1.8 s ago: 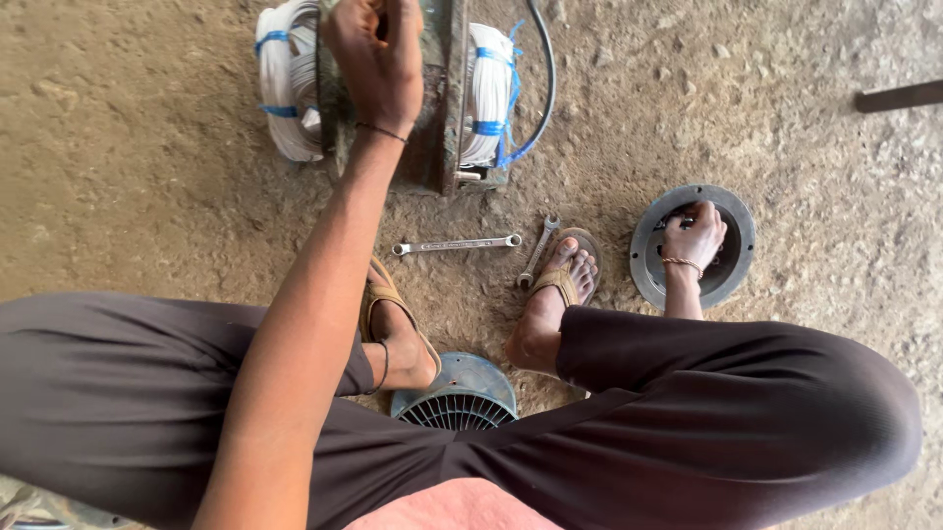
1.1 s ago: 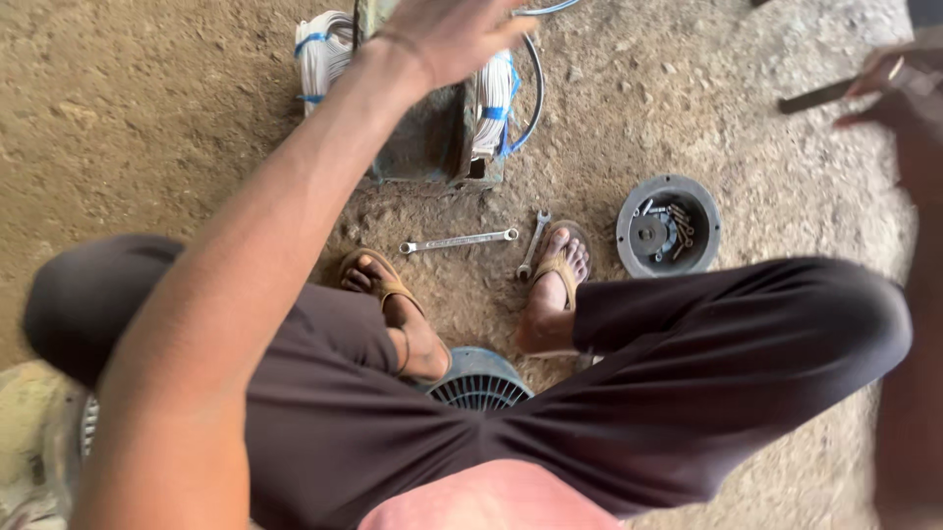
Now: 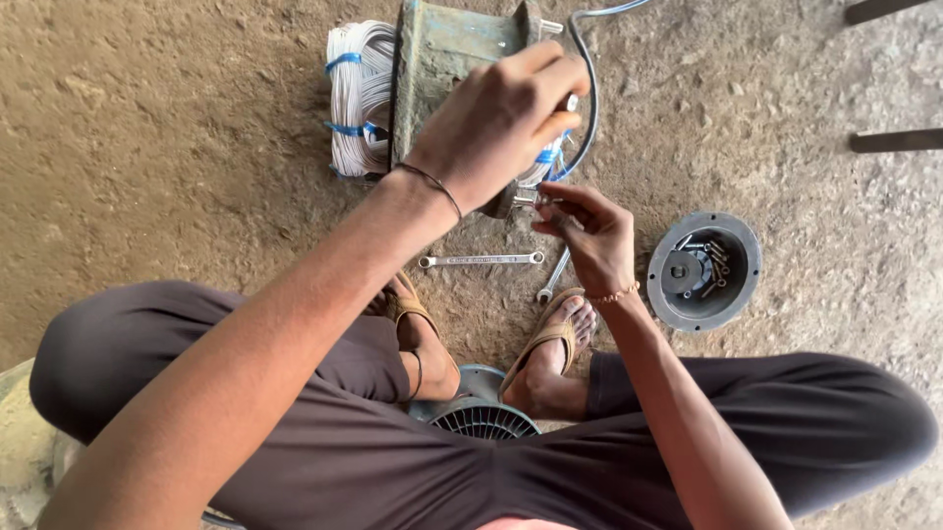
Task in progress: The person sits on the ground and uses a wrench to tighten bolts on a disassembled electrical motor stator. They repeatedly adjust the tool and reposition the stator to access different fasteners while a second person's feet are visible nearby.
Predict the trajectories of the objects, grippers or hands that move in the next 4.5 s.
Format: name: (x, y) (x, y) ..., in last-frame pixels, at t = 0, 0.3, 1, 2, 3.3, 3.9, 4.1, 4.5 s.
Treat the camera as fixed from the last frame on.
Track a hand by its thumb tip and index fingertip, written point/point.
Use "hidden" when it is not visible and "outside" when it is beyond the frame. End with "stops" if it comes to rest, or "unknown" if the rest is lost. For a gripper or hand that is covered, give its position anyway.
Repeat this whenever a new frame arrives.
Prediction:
small steel nut: (570, 102) (584, 111) (569, 112) hidden (558, 187) (559, 193) (557, 199) (542, 204)
left hand: (575, 115)/(568, 95) (583, 119)/(580, 98) (573, 121)/(563, 100) (540, 153)/(529, 139) (553, 194)/(555, 173) (529, 198)/(549, 159) (539, 189)/(549, 145) (531, 210)/(547, 156)
right hand: (545, 212)/(546, 184) (542, 211)/(543, 188) (547, 187)/(544, 210) (553, 178)/(542, 215) (587, 189)/(573, 171) (566, 197)/(564, 181) (563, 205)/(562, 187) (552, 212)/(547, 193)

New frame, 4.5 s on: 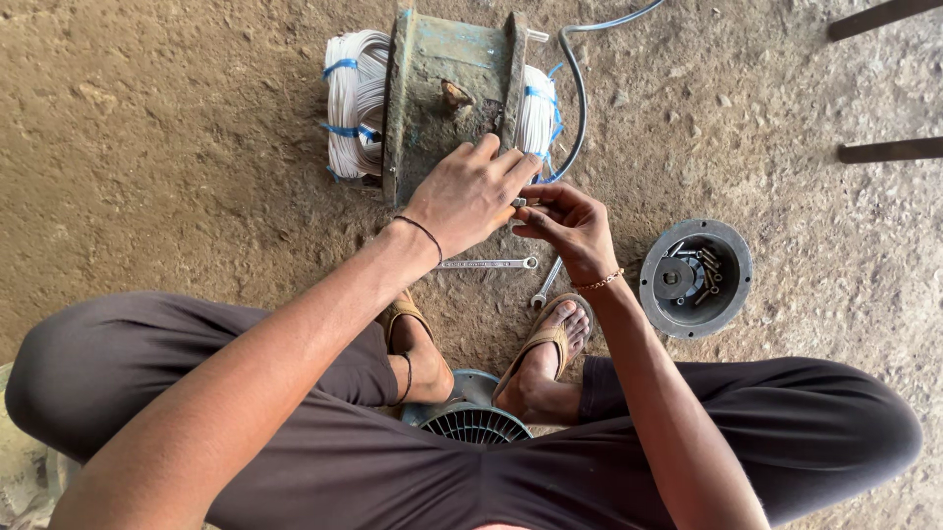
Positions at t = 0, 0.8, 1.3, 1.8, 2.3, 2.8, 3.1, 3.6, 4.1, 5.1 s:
open-end wrench: (550, 278) (550, 278) (550, 278) (550, 278) (550, 278) (550, 278) (555, 273) (603, 228) (547, 260) (540, 255)
left hand: (511, 210)/(525, 155) (515, 197)/(532, 164) (514, 189)/(547, 151) (511, 203)/(539, 156) (514, 193)/(531, 158) (513, 196)/(533, 154) (516, 191)/(533, 158) (511, 200)/(522, 169) (504, 205)/(521, 174) (515, 194)/(524, 176)
right hand: (530, 211)/(526, 193) (535, 203)/(525, 193) (540, 209)/(531, 192) (555, 217)/(532, 203) (533, 210)/(529, 196) (560, 202)/(552, 200) (545, 270)/(573, 255) (599, 226)/(591, 229) (537, 259)/(550, 251) (523, 245)/(547, 241)

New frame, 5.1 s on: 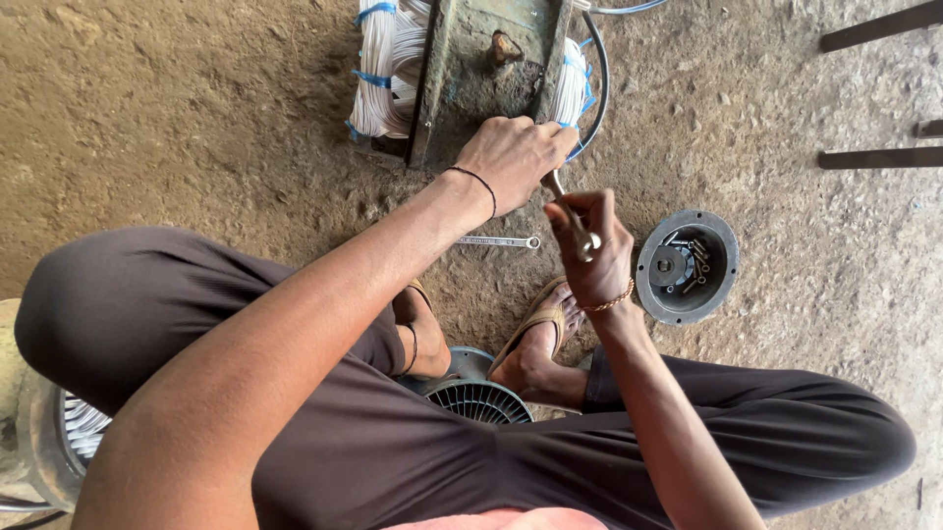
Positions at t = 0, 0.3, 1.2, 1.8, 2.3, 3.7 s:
open-end wrench: (570, 215) (603, 157) (560, 233) (554, 213) (561, 223) (585, 116)
left hand: (538, 158)/(550, 141) (527, 163)/(551, 116) (495, 110)/(517, 14) (499, 108)/(518, 23) (506, 105)/(520, 19) (506, 103)/(517, 23)
right hand: (552, 205)/(574, 204) (580, 132)/(582, 152) (558, 233)/(564, 221) (549, 201)/(552, 202) (559, 222)/(563, 211) (598, 56)/(594, 101)

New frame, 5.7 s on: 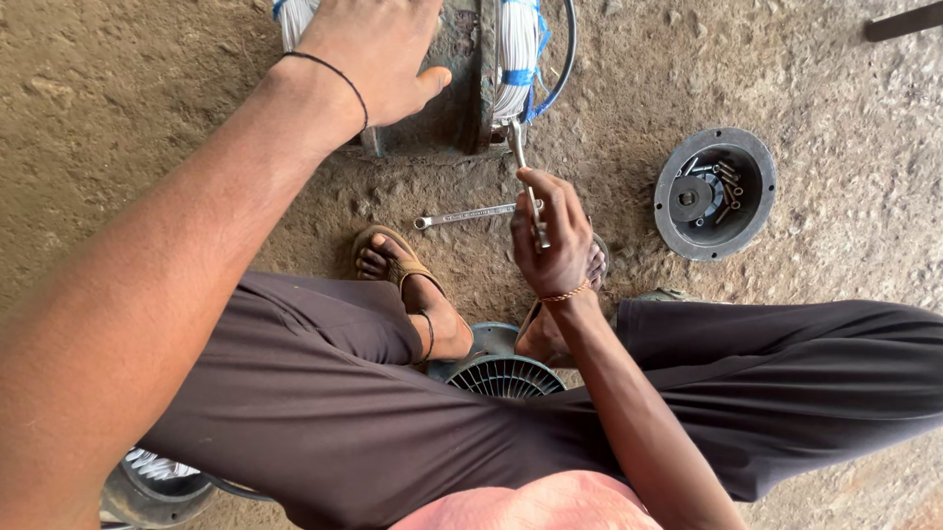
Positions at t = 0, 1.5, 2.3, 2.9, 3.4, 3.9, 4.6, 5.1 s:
motor stator with white windings: (415, 59) hidden (422, 69) (420, 69) (418, 65) (417, 69) (427, 84) (427, 85)
open-end wrench: (528, 184) (629, 36) (552, 188) (515, 186) (529, 183) (541, 193) (537, 202) (533, 184)
right hand: (524, 194)/(528, 169) outside/(619, 16) (548, 208)/(559, 182) (509, 214)/(519, 194) (538, 181)/(544, 178) (539, 214)/(547, 180) (539, 225)/(542, 209) (530, 188)/(534, 186)

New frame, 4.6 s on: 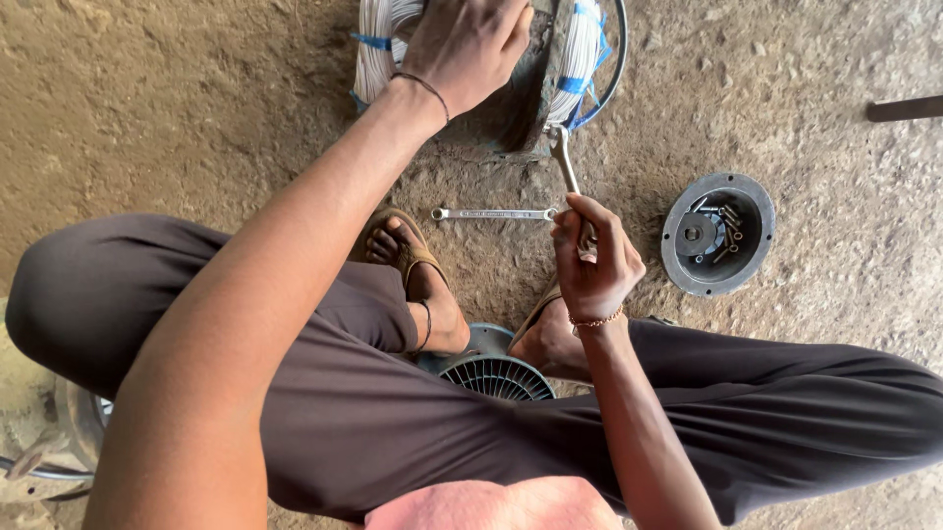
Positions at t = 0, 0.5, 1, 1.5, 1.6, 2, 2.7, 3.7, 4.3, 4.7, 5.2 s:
open-end wrench: (573, 188) (569, 173) (578, 70) (599, 194) (579, 193) (563, 181) (602, 36) (571, 180) (660, 159) (582, 192) (583, 171)
left hand: (529, 16)/(524, 3) (527, 15)/(516, 6) (520, 16)/outside (522, 17)/outside (522, 17)/(519, 3) (518, 16)/(513, 9) (510, 13)/outside (519, 17)/outside (557, 121)/(558, 86) (544, 128)/(546, 107) (543, 123)/(553, 98)
right hand: (571, 212)/(578, 196) (566, 177)/(570, 175) outside/(594, 38) (585, 201)/(600, 195) (564, 216)/(579, 209) (546, 200)/(559, 195) outside/(615, 19) (557, 189)/(563, 180) (662, 156)/(652, 146) (580, 201)/(590, 185) (583, 167)/(584, 169)

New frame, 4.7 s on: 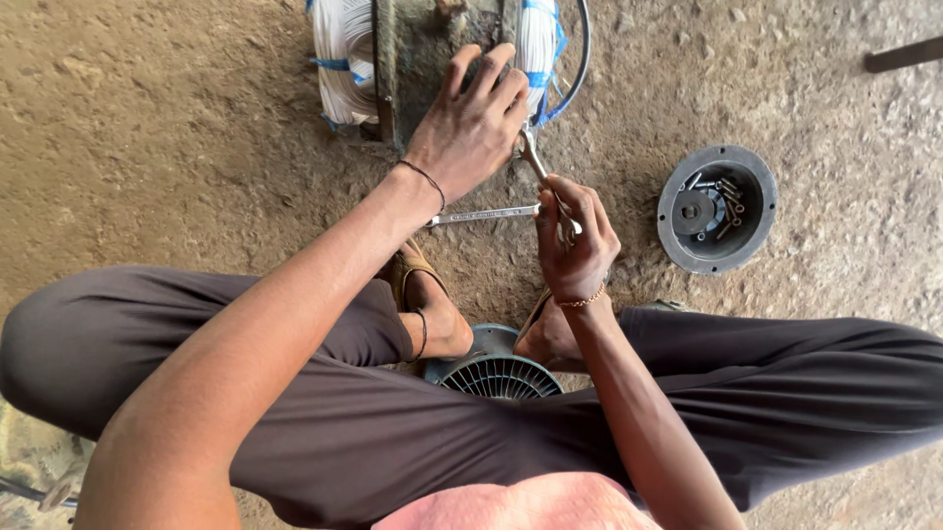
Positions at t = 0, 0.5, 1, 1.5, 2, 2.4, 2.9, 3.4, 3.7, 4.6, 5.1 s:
motor stator with white windings: (436, 59) (435, 58) (439, 60) (437, 60) (436, 62) (439, 68) (437, 71) (440, 78) (435, 74) (440, 80) (440, 71)
open-end wrench: (547, 183) (546, 161) (559, 115) (551, 65) (650, 34) (552, 178) (542, 177) (559, 126) (550, 84) (587, 102) (571, 170)
left hand: (510, 123)/(508, 102) (509, 119)/(515, 92) (504, 120)/(519, 95) (499, 123)/(522, 88) (508, 129)/(515, 95) (511, 115)/(512, 93) (507, 117)/(516, 98) (503, 124)/(511, 105) (501, 122)/(529, 88) (515, 97)/(524, 62) (484, 37)/outside
right hand: (546, 191)/(553, 175) (545, 158)/(548, 159) (557, 71)/(552, 103) outside/(549, 50) outside/(662, 31) (560, 181)/(561, 173) (543, 167)/(547, 170) (570, 86)/(566, 109) (563, 26)/(557, 73) (615, 70)/(601, 90) (574, 183)/(577, 171)

